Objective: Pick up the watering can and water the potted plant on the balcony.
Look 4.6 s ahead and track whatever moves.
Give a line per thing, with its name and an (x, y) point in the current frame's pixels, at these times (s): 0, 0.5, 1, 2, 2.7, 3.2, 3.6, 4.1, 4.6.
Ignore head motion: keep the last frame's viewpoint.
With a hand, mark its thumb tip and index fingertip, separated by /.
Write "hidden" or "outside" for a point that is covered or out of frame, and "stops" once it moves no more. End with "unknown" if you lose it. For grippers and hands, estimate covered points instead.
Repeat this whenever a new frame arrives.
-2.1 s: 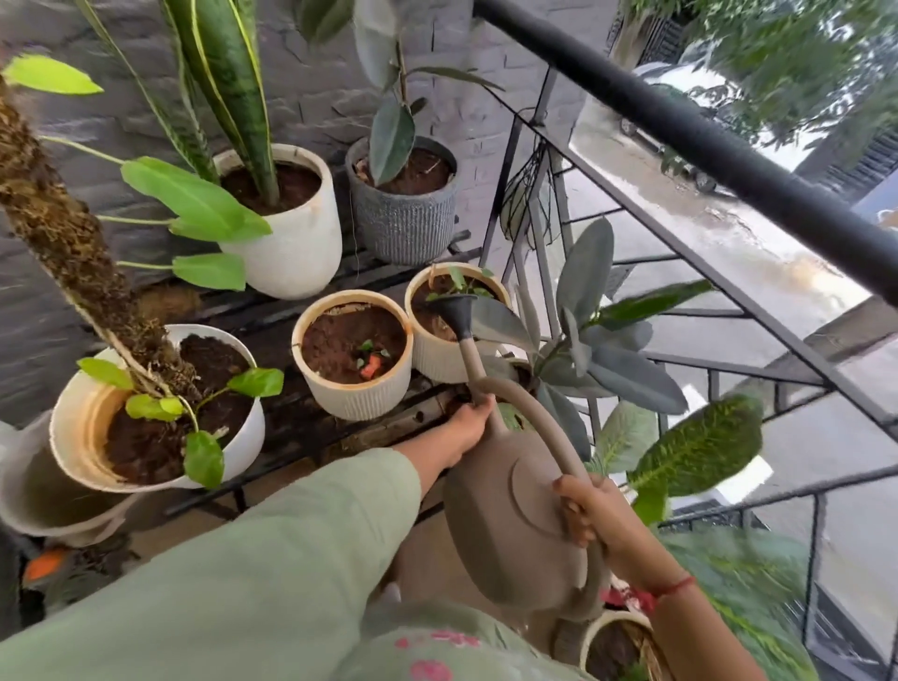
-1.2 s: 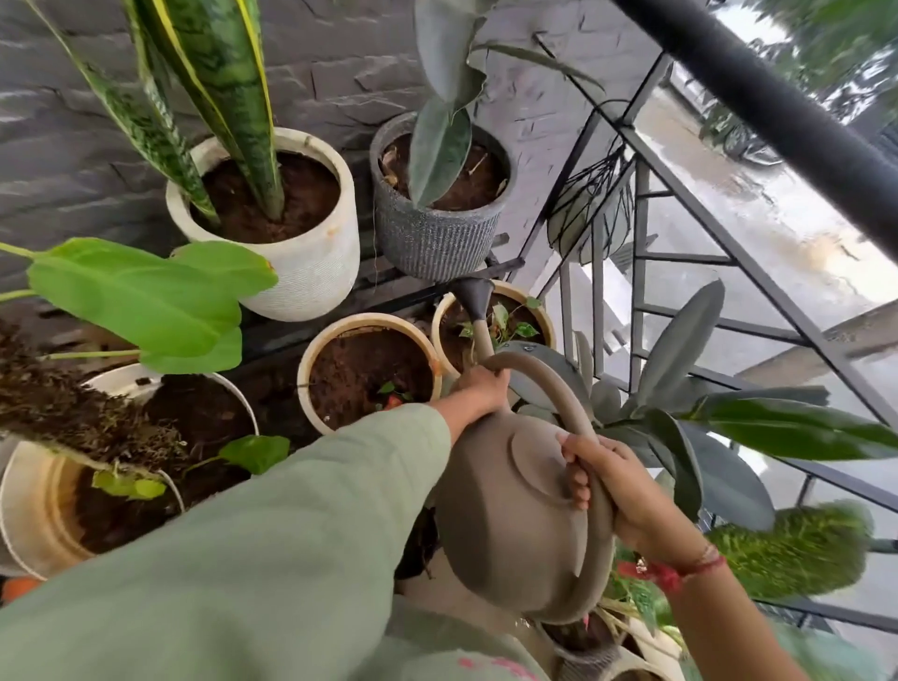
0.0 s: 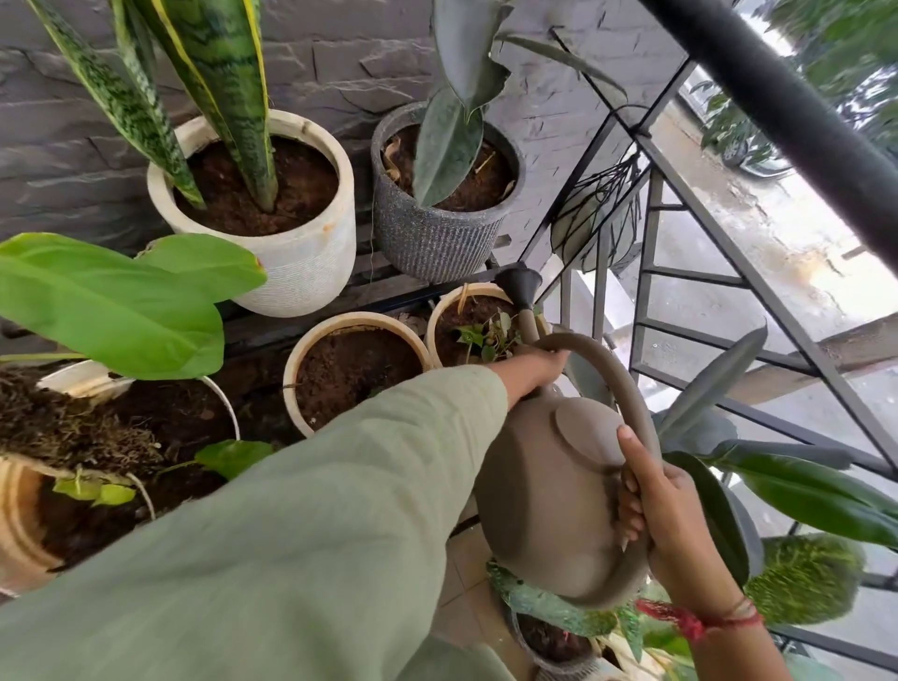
taupe watering can with black nozzle: (556, 489) (551, 501) (569, 598) (596, 514) (588, 626) (515, 532) (522, 492) (560, 545) (559, 493)
left hand: (572, 347)/(529, 357) (534, 374)/(502, 348) (515, 423)/(481, 383) (600, 393)/(616, 339) (572, 433)/(584, 370) (503, 400)/(502, 344) (479, 400)/(483, 349) (483, 364)/(483, 394) (537, 306)/(531, 297)
right hand: (617, 429)/(638, 487) (601, 444)/(626, 497) (617, 525)/(652, 586) (666, 450)/(691, 507) (636, 550)/(670, 614) (566, 452)/(597, 509) (578, 413)/(607, 470) (608, 471)/(641, 518) (652, 414)/(698, 472)

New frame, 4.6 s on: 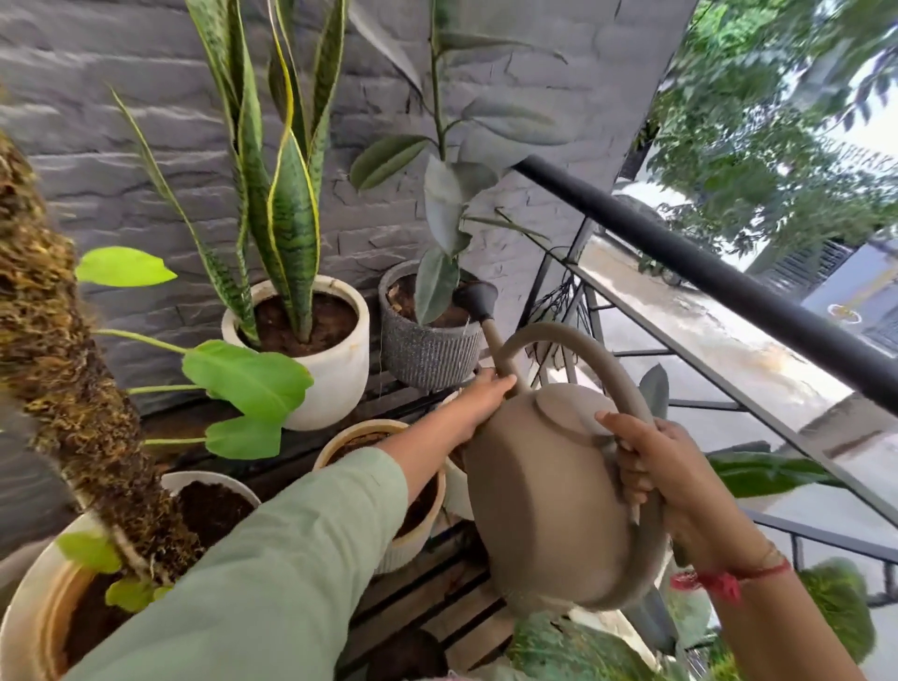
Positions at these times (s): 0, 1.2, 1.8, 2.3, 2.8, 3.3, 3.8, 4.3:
taupe watering can with black nozzle: (550, 484) (593, 374) (529, 369) (583, 395) (566, 353) (589, 398) (538, 445) (459, 436)
left hand: (516, 376)/(511, 374) (439, 281)/(433, 289) (436, 246)/(447, 251) (422, 273)/(435, 275) (424, 275)/(430, 272) (451, 266)/(455, 259) (368, 357)/(367, 360) (347, 397)/(324, 348)
right hand: (598, 416)/(632, 442) (599, 304)/(634, 316) (537, 292)/(567, 306) (597, 313)/(627, 329) (586, 278)/(615, 288) (600, 326)/(636, 335) (555, 369)/(601, 386) (450, 351)/(492, 361)

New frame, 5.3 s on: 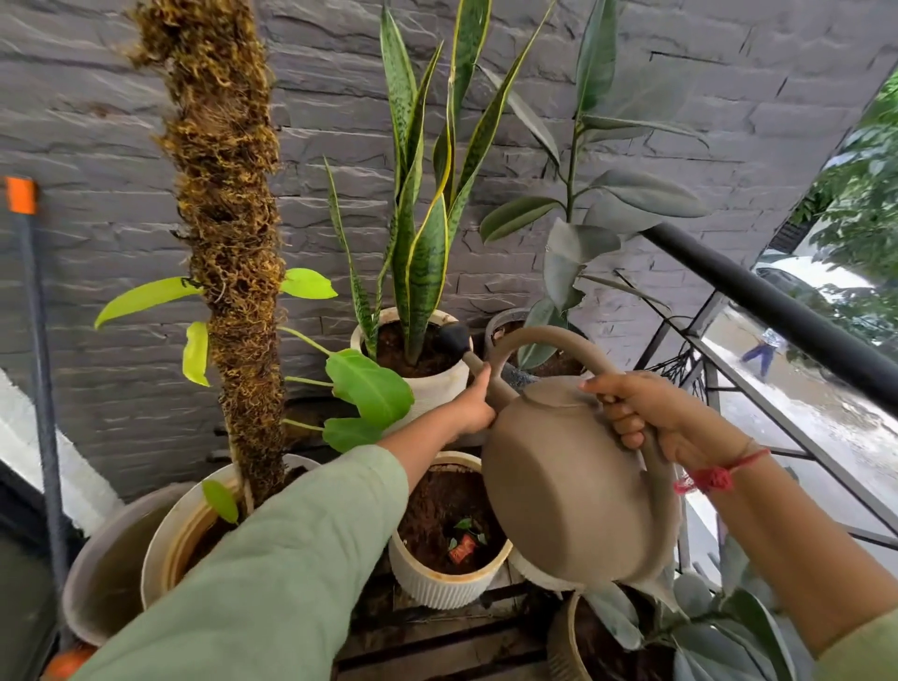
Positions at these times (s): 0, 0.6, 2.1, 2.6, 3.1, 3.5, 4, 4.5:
taupe watering can with black nozzle: (567, 470) (545, 403) outside outside outside outside (531, 673) outside
left hand: (487, 420)/(486, 363) (475, 371)/(472, 331) (505, 557)/(523, 590) (488, 568)/(498, 600) (523, 625)/(537, 668) (513, 611)/(527, 660) (466, 542)/(469, 570) (523, 592)/(527, 625)
right hand: (581, 385)/(616, 395) (560, 336)/(586, 337) (618, 655)/outside (590, 669)/outside outside outside (547, 615)/(588, 654) (609, 676)/outside

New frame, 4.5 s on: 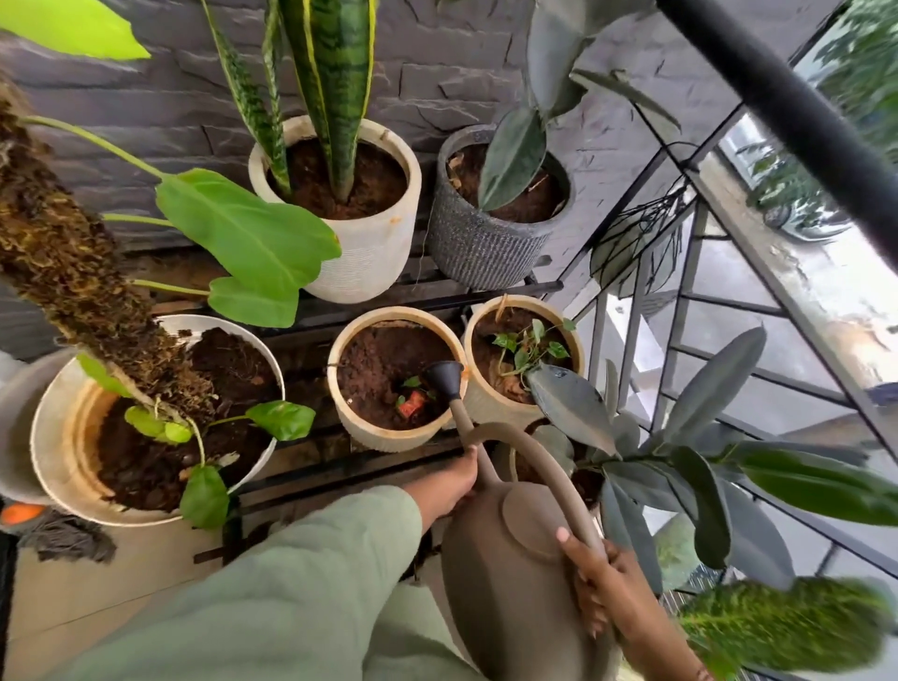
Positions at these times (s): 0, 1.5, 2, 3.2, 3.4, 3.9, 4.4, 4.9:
taupe watering can with black nozzle: (522, 573) (499, 616) outside (320, 644) (316, 647) outside outside outside
left hand: (470, 447)/(473, 471) (423, 473)/(430, 487) (426, 575)/(429, 567) (227, 478)/(250, 427) (178, 504)/(196, 487) (123, 480)/(129, 440) (90, 457)/(127, 411) (92, 462)/(129, 407)
right hand: (550, 532)/(591, 578) (522, 618)/(568, 649) outside (335, 563)/(359, 600) (317, 518)/(360, 576) (291, 544)/(346, 609) (158, 603)/(219, 666) (134, 592)/(203, 644)

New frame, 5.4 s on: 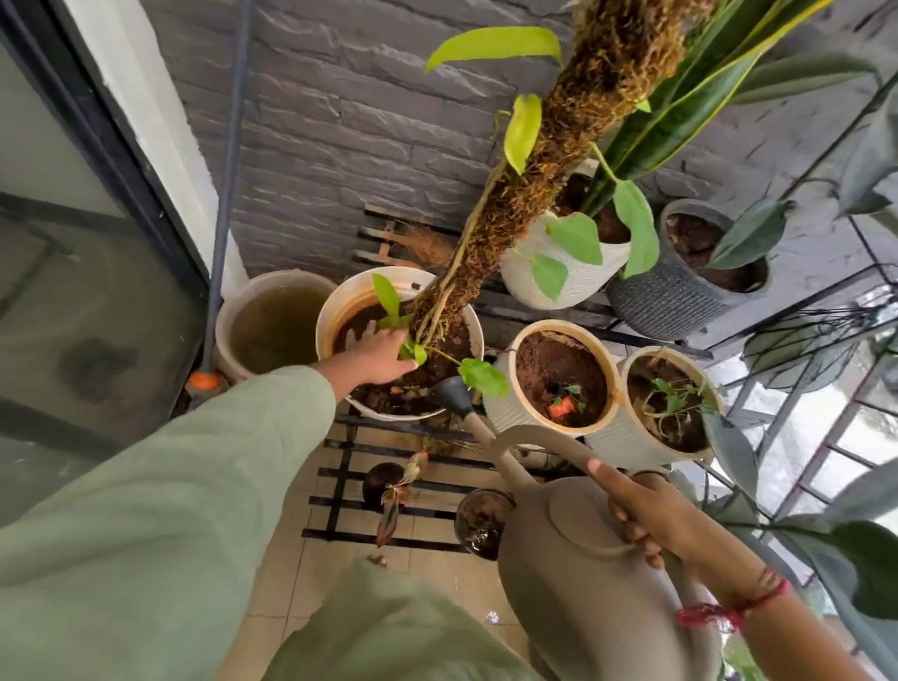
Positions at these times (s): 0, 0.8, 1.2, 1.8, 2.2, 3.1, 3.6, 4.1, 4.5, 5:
taupe watering can with black nozzle: (596, 576) (578, 414) (579, 438) (597, 559) (585, 616) outside hidden hidden hidden hidden
left hand: (417, 361)/(405, 327) (449, 407)/(459, 351) (442, 429)/(434, 400) (447, 440)/(471, 407) (523, 445)/(531, 465) (537, 574)/(529, 585) unknown
right hand: (586, 459)/(628, 514) (572, 309)/(601, 351) (592, 330)/(620, 374) (634, 466)/(663, 525) (643, 576)/(671, 644) outside unknown

